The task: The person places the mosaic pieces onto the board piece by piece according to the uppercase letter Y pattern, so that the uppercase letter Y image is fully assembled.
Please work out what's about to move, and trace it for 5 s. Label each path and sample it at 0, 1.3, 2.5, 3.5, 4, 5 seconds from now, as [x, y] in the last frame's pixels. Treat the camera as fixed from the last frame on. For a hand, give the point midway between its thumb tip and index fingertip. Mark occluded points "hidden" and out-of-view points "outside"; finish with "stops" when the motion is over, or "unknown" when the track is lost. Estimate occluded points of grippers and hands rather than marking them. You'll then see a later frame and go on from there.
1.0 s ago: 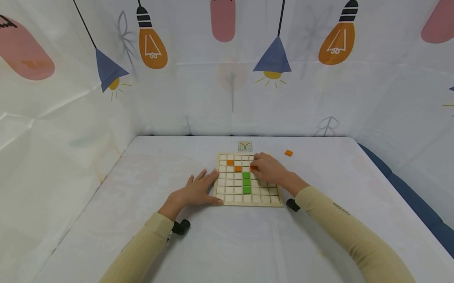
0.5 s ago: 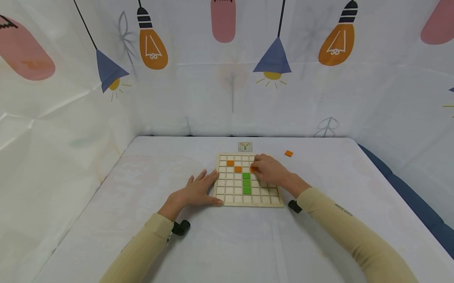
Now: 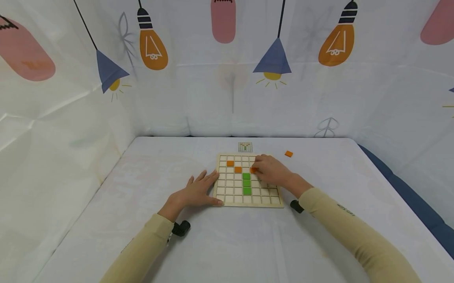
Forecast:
right hand: [255, 172] [273, 163] [287, 156] [290, 153] [291, 155] [292, 160]

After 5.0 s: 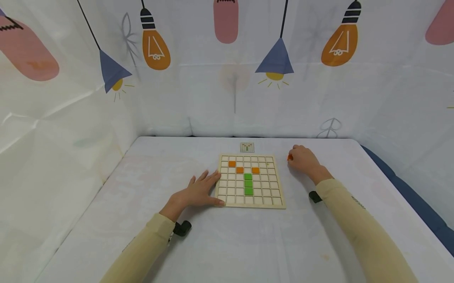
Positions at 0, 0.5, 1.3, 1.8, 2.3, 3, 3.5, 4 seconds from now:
orange square mosaic tile: [290, 157] [287, 158] [280, 158] [275, 159] [270, 160] [264, 163] stops
right hand: [294, 160] [291, 161] [282, 160] [276, 161] [270, 163] [265, 166] stops

